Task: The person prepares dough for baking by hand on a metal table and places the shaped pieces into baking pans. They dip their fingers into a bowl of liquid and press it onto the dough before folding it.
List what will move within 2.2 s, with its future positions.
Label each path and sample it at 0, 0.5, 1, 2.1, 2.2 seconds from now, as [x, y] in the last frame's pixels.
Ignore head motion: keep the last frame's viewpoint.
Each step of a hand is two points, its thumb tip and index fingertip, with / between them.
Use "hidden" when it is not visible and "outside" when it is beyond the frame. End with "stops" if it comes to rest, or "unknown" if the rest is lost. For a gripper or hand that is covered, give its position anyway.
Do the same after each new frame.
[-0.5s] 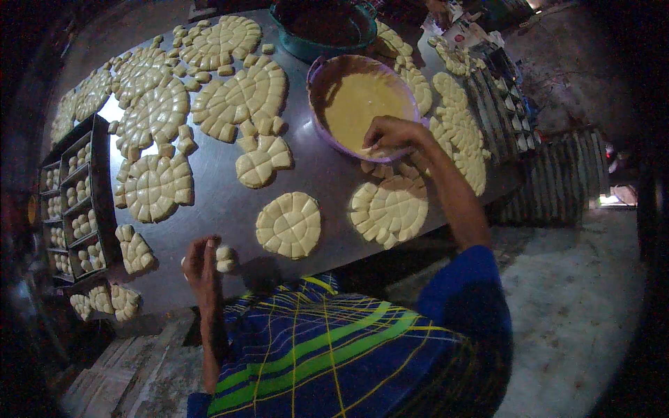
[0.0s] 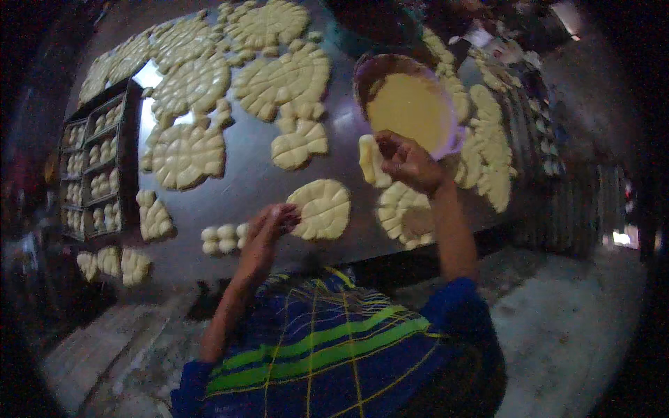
small pale dough piece: [370, 160] [281, 201] [216, 220] stops
left hand: [280, 210]/[292, 208] [251, 205]/[269, 204] [216, 226]/[214, 213] [206, 228]/[214, 210] [208, 226]/[215, 208]
right hand: [381, 169]/[366, 138] [296, 206]/[302, 167] [248, 235]/[225, 222] [225, 224]/[224, 209] [226, 224]/[225, 209]

